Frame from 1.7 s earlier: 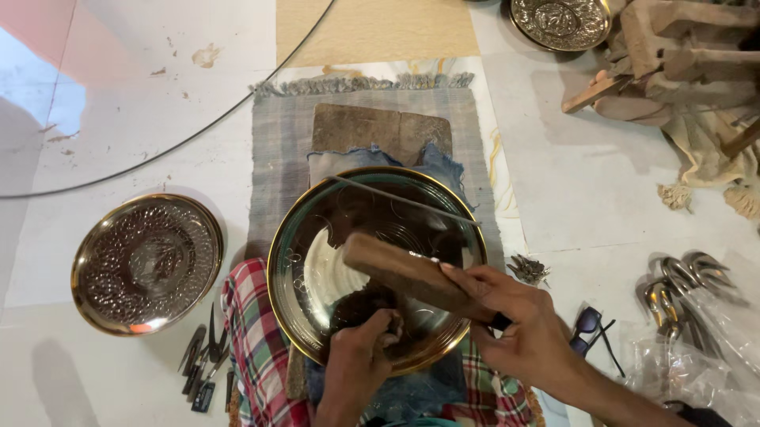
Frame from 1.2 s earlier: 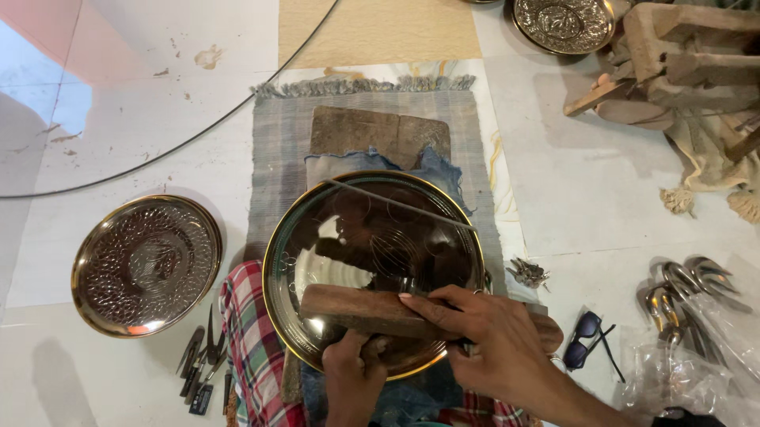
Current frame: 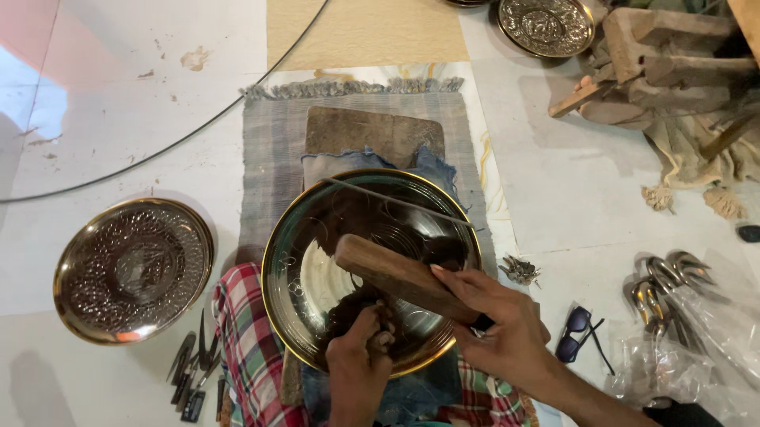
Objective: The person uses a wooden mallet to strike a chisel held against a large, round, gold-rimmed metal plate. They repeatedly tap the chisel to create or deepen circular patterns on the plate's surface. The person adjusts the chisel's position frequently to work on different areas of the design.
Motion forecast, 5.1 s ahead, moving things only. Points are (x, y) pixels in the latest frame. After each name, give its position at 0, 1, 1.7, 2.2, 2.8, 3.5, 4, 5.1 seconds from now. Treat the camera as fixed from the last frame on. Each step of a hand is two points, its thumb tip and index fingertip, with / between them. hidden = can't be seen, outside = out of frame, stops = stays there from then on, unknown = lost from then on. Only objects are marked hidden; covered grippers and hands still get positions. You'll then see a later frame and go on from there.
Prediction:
wooden mallet stick: (427, 287) (429, 290) (511, 322) (435, 315) (417, 282) (479, 341) (460, 317) (435, 312)
left hand: (379, 353)/(384, 311) (367, 353)/(373, 309) (372, 339)/(399, 312) (369, 350)/(375, 307) (363, 342)/(376, 305) (382, 335)/(400, 314) (374, 345)/(392, 308) (382, 326)/(383, 286)
right hand: (458, 327)/(438, 263) (463, 330)/(438, 260) (502, 358)/(523, 312) (466, 351)/(413, 287) (451, 323)/(433, 260) (504, 383)/(494, 326) (480, 352)/(467, 293) (449, 341)/(439, 288)

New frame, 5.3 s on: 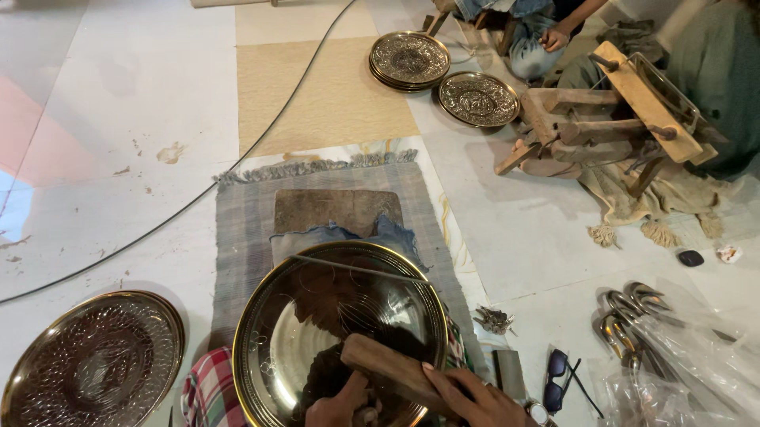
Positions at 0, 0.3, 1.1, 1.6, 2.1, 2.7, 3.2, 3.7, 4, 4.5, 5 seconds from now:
wooden mallet stick: (422, 380) (428, 371) (443, 386) (401, 391) (421, 389) (431, 381) (469, 400) (433, 373) (428, 364) (419, 370) (437, 382)
small metal chisel: (368, 397) (372, 392) (379, 396) (350, 421) (361, 417) (371, 386) (379, 363) (370, 393) (367, 400) (372, 404) (376, 404)
left hand: (366, 404)/(369, 353) (373, 397)/(371, 353) (367, 417)/(383, 368) (347, 418)/(342, 374) (369, 417)/(360, 380) (372, 413)/(365, 366) (380, 406)/(402, 368) (377, 419)/(358, 360) (369, 414)/(361, 375) (374, 422)/(357, 370) (378, 426)/(376, 374)
right hand: (446, 406)/(425, 367) (451, 400)/(437, 358) outside/(453, 371) (449, 426)/(388, 372) (456, 420)/(413, 365) (464, 413)/(411, 355) outside/(480, 381) (467, 407)/(418, 344) (462, 390)/(395, 342) (463, 405)/(401, 343) (473, 415)/(424, 347)

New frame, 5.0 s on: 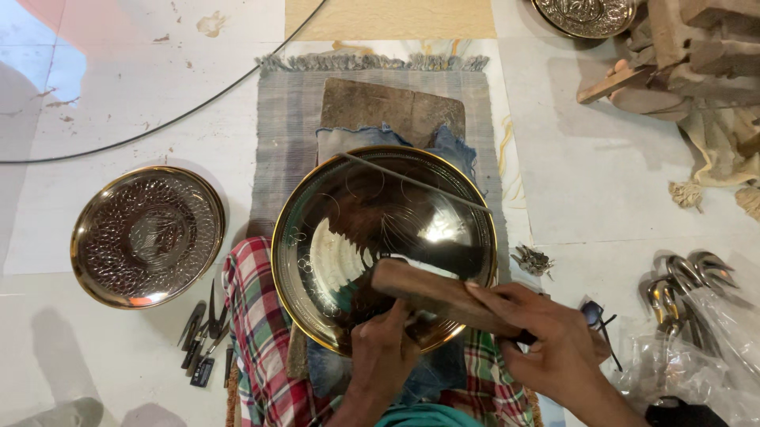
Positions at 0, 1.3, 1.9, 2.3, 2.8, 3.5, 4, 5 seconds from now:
wooden mallet stick: (477, 308) (457, 314) (476, 332) (471, 341) (463, 332) (462, 332) (455, 302) (461, 338)
left hand: (405, 335)/(410, 289) (384, 336)/(395, 295) (387, 340)/(401, 308) (388, 335)/(403, 318) (386, 334)/(394, 285) (387, 333)/(409, 302) (395, 332)/(395, 287) (385, 337)/(402, 293)
right hand: (509, 346)/(471, 273) (483, 360)/(472, 299) (498, 370)/(480, 310) (499, 379)/(479, 317) (495, 358)/(483, 310) (474, 347)/(465, 311) (491, 337)/(461, 280) (483, 369)/(479, 325)

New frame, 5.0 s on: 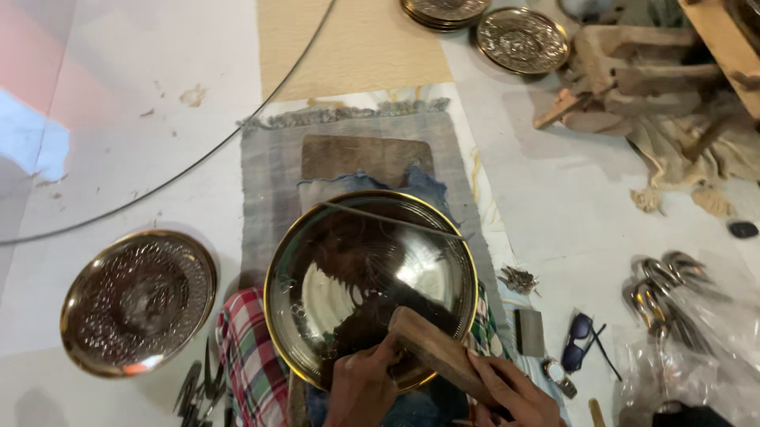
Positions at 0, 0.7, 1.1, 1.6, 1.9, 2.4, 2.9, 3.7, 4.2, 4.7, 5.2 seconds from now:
wooden mallet stick: (457, 365) (443, 368) (453, 351) (451, 358) (444, 369) (432, 355) (452, 369) (451, 386) (406, 342) (394, 329) (410, 335)
small metal chisel: (395, 353) (387, 360) (393, 354) (372, 328) (348, 319) (364, 337) (379, 332) (383, 347) (356, 362) (356, 369) (357, 370)
left hand: (383, 375)/(395, 328) (387, 377)/(391, 349) (387, 378)/(394, 331) (369, 357)/(367, 308) (348, 347)/(352, 309) (366, 355)/(364, 320) (375, 350)/(382, 312) (362, 361)/(387, 330) (354, 373)/(347, 344) (359, 380)/(346, 342) (358, 378)/(349, 347)
right hand: (483, 395)/(472, 350) (473, 406)/(458, 355) (483, 390)/(458, 332) (478, 398)/(467, 344) (463, 413)/(462, 359) (451, 397)/(446, 339) (460, 412)/(464, 358) outside/(466, 375) (444, 384)/(416, 327) (438, 357)/(380, 308) (450, 359)/(391, 313)

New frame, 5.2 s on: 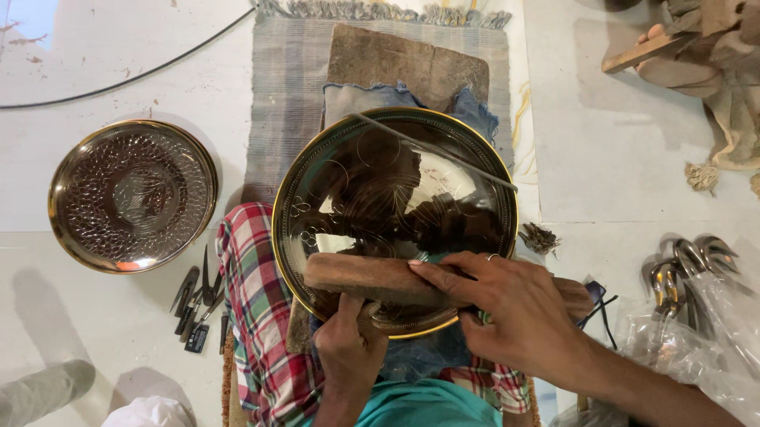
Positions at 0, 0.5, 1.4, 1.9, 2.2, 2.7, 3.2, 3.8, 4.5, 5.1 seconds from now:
wooden mallet stick: (433, 285) (441, 274) (444, 267) (460, 266) (478, 315) (490, 346) (477, 372) (414, 289) (400, 252) (457, 294)
small metal chisel: (365, 306) (356, 309) (356, 310) (378, 290) (385, 298) (400, 305) (372, 272) (356, 302) stops
left hand: (364, 314)/(360, 282) (367, 305)/(362, 294) (363, 308)/(366, 291) (363, 319)/(380, 294) (374, 313)/(395, 289) (384, 316)/(405, 306) (366, 272)/(382, 257) (360, 315)/(345, 285) (373, 314)/(356, 292) (359, 304)/(361, 295)
right hand: (473, 317)/(417, 258) (473, 307)/(406, 254) (468, 302)/(398, 251) (496, 308)/(469, 239) (507, 353)/(483, 291) (493, 396)/(510, 341) (479, 412)/(499, 365) (456, 333)/(427, 273) (453, 291)/(390, 223) (458, 341)/(468, 285)

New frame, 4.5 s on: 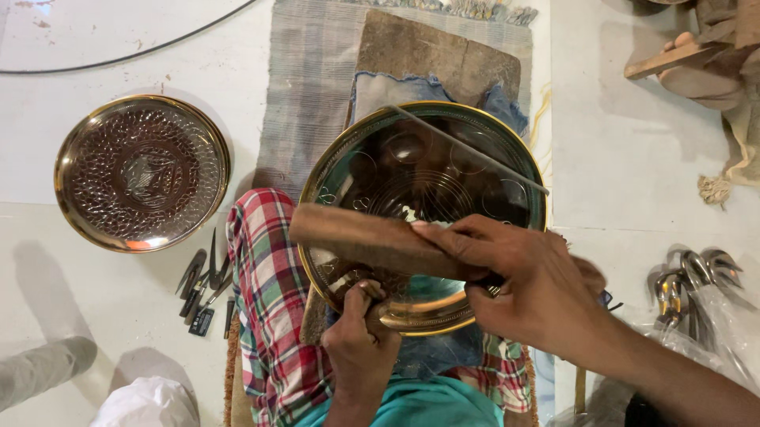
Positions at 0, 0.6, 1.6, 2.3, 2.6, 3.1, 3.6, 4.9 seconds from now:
wooden mallet stick: (427, 250) (472, 294) (474, 368) (483, 379) (479, 369) (466, 332) (467, 275) (492, 319)
small metal chisel: (369, 292) (376, 294) (431, 314) (429, 320) (429, 313) (389, 294) (378, 296) (406, 300)
left hand: (387, 309)/(371, 286) (376, 299)/(378, 289) (396, 310)/(440, 311) (384, 307)/(439, 318) (403, 321)/(445, 310) (375, 308)/(387, 283) (376, 310)/(372, 285) (382, 319)/(405, 300)
right hand: (480, 293)/(419, 219) (470, 341)/(484, 285) (477, 413)/(492, 367) (477, 412)/(505, 370) (484, 406)/(499, 364) (472, 376)/(485, 324) (491, 322)/(462, 247) (510, 371)/(516, 309)

